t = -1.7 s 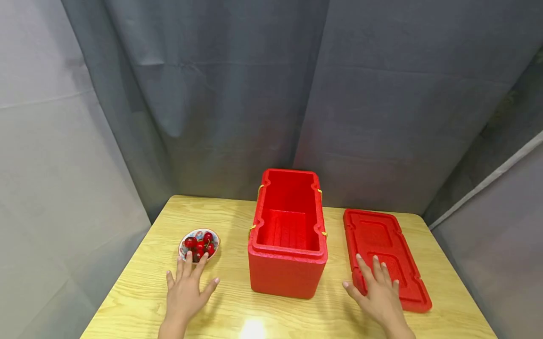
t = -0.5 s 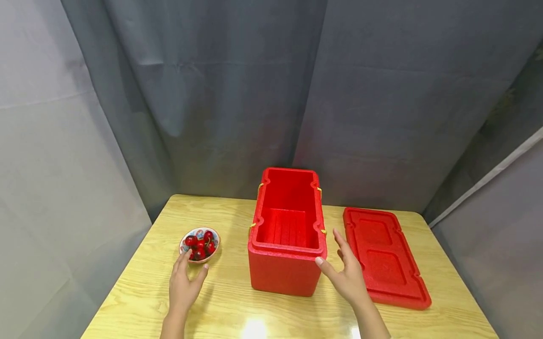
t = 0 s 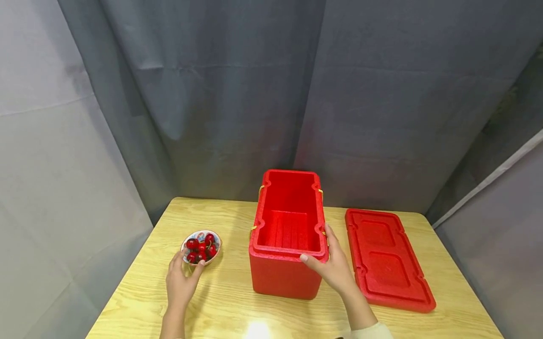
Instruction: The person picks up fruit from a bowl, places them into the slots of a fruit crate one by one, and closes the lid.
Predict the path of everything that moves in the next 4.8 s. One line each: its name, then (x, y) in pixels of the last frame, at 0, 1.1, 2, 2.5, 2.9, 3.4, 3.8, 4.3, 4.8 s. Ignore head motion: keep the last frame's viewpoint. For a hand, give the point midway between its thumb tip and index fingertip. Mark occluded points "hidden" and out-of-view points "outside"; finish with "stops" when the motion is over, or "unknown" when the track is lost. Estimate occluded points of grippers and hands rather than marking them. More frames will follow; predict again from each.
dark red cherry: (193, 244) (193, 245) (192, 243) (191, 238) (191, 237) (198, 234) (206, 227) (219, 220) (230, 207)
left hand: (205, 253) (204, 241) (203, 240) (202, 236) (202, 235) (208, 232) (217, 224) (229, 217) (241, 204)

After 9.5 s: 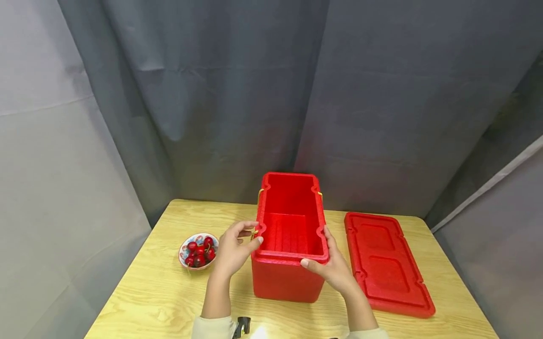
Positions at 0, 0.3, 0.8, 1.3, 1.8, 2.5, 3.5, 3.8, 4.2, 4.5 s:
left hand: (268, 229) (263, 238) (250, 248) (232, 257) (216, 258) (210, 256) (212, 255) (209, 256) (204, 255) (202, 252)

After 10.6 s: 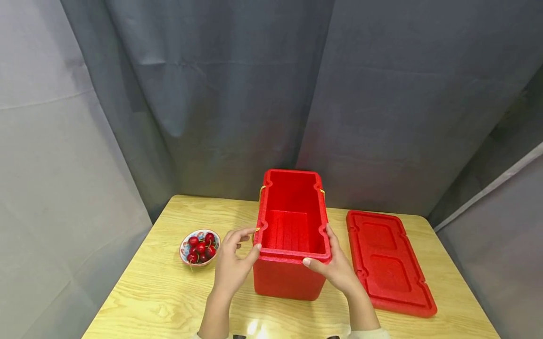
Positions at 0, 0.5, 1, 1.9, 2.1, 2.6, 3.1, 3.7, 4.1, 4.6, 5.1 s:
bright red cherry: (210, 250) (210, 250) (210, 250) (211, 250) (211, 250) (210, 248) (208, 249) (215, 239) (226, 228) (240, 216) (252, 205)
dark red cherry: (193, 258) (193, 258) (184, 269) (169, 286) (163, 298) (160, 294) stops
left hand: (267, 236) (240, 244) (221, 248) (220, 250) (221, 249) (220, 248) (216, 247) (224, 236) (236, 226) (249, 213) (261, 202)

